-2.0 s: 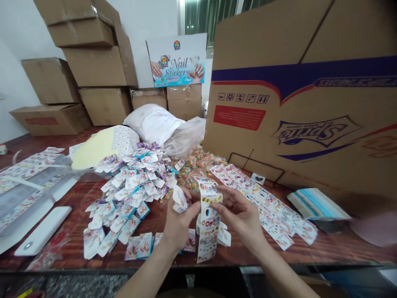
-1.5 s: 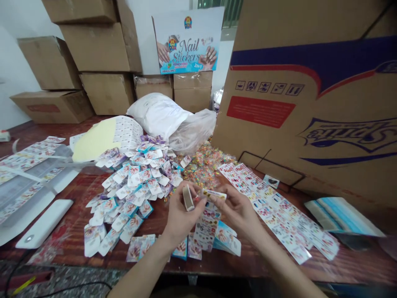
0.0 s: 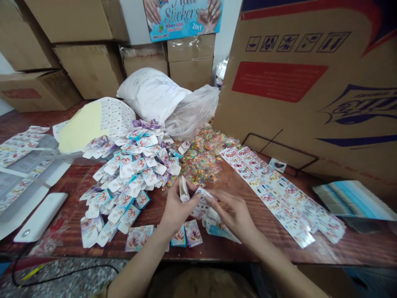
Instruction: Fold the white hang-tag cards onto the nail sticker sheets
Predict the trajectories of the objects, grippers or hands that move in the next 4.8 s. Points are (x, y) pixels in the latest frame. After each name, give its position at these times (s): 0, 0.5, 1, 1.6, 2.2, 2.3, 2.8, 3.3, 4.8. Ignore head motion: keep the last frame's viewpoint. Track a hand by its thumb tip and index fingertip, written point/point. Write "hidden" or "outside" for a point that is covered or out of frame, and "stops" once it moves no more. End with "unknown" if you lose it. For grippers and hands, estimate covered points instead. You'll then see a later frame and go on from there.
purple nail sticker box: (184, 190) (185, 193) (194, 211) (181, 201) (187, 203) (189, 207) (188, 205) (190, 204) (193, 215)
left hand: (201, 195)/(192, 192) (203, 195)/(193, 195) (193, 215)/(194, 205) (186, 205)/(181, 192) (189, 208)/(188, 193) (191, 210)/(190, 196) (199, 208)/(192, 194) (191, 200)/(192, 193) (191, 200)/(197, 196)
right hand: (208, 200)/(203, 194) (208, 200)/(203, 196) (203, 206)/(202, 203) (199, 189)/(195, 186) (196, 200)/(197, 206) (194, 202)/(197, 207) (199, 200)/(194, 200) (199, 204)/(196, 203) (195, 216)/(190, 205)

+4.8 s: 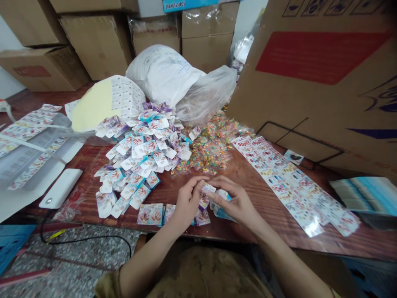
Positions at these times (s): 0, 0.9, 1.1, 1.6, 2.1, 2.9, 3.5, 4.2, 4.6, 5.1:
purple nail sticker box: (205, 195) (206, 198) (209, 200) (212, 204) (214, 198) (214, 204) (214, 214) (221, 218) (222, 220) (225, 223)
left hand: (204, 180)/(209, 178) (210, 200)/(206, 191) (212, 201)/(209, 194) (214, 204)/(212, 199) (217, 206)/(210, 198) (218, 210)/(213, 192) (209, 204)/(212, 199) (213, 208)/(223, 197) (217, 208)/(224, 202) (218, 209)/(226, 204)
right hand: (208, 196)/(203, 185) (219, 196)/(214, 194) (223, 199)/(217, 198) (224, 202)/(219, 202) (227, 200)/(225, 192) (222, 199)/(222, 201) (220, 206)/(218, 207) (225, 214)/(222, 213) (226, 217)/(223, 215) (230, 222)/(226, 220)

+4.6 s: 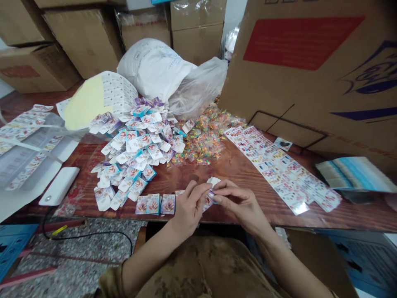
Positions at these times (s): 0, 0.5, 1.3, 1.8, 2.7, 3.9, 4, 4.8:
purple nail sticker box: (208, 198) (210, 199) (195, 194) (163, 204) (139, 206) stops
blue nail sticker box: hidden hidden hidden hidden (153, 172) (191, 172) (192, 170) (207, 162)
nail sticker strip: hidden hidden hidden hidden hidden (265, 163) (267, 162) (239, 165)
left hand: (206, 191)/(213, 186) (207, 192)/(215, 187) (169, 192)/(166, 181) (131, 205)/(135, 200) (140, 207)/(139, 196) (201, 174)/(201, 179) (206, 173)/(202, 175) (233, 167)/(221, 165)
right hand: (214, 198)/(212, 196) (218, 202)/(214, 200) (201, 187)/(202, 185) (168, 194)/(170, 193) (150, 178)/(153, 172) (255, 160)/(264, 158) (255, 160)/(264, 159) (242, 166)/(243, 144)

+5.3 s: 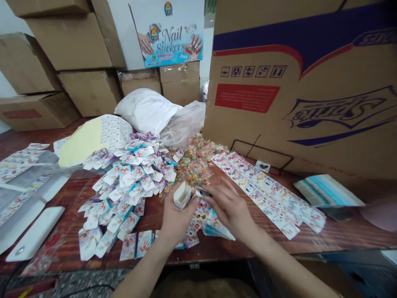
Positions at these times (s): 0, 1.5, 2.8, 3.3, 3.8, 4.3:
blue nail sticker box: (182, 195) (181, 205) (183, 205) (187, 203) (189, 207) (196, 210)
nail sticker strip: (200, 209) (204, 198) hidden hidden hidden hidden
left hand: (202, 197)/(193, 195) (191, 207)/(184, 202) (180, 199)/(181, 197) (192, 204)/(191, 206) (190, 203)/(193, 206) (190, 203)/(193, 202)
right hand: (206, 200)/(201, 190) (204, 199)/(201, 202) (201, 190)/(198, 189) (195, 199)/(188, 201) (194, 205)/(192, 197) (197, 201)/(195, 204)

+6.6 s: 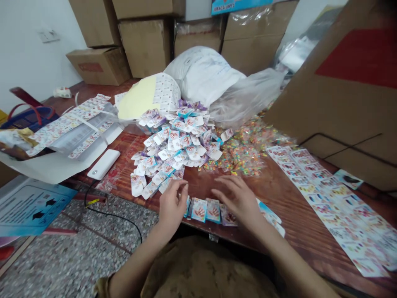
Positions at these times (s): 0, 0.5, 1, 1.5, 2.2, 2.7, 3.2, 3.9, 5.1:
purple nail sticker box: hidden (218, 152) (223, 175) (242, 179) (277, 181) (270, 184) (260, 181) (245, 181) (233, 182)
nail sticker strip: hidden hidden (318, 189) (326, 192) (330, 203) (292, 209) (292, 199) (299, 188) hidden
left hand: (185, 187)/(188, 185) (211, 179)/(214, 174) (232, 177)/(229, 174) (267, 184)/(251, 187) (320, 195)/(301, 195) (303, 192)/(288, 194) (293, 195)/(274, 190) (258, 192)/(245, 181) (234, 189)/(230, 176)
right hand: (215, 190)/(213, 181) (226, 153)/(224, 149) (301, 184)/(311, 180) (317, 191)/(326, 185) (340, 203)/(364, 172) (304, 200)/(296, 184) (283, 204)/(274, 190) (304, 190)/(286, 188) (255, 167)/(252, 169)

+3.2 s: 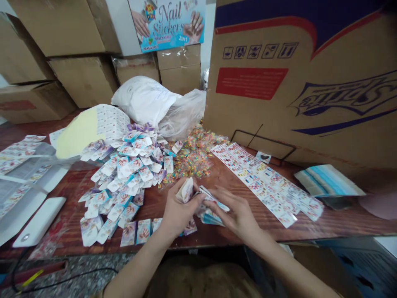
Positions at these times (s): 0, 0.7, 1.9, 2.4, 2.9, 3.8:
nail sticker strip: (210, 197) (216, 185) hidden hidden hidden hidden
left hand: (207, 194)/(197, 195) (197, 197)/(189, 190) (184, 200)/(179, 188) (189, 197)/(183, 186) (195, 201)/(188, 186) (195, 202)/(192, 189)
right hand: (207, 204)/(201, 193) (216, 186)/(211, 187) (202, 172)/(201, 174) (193, 186)/(193, 188) (192, 190)/(189, 184) (190, 195)/(195, 187)

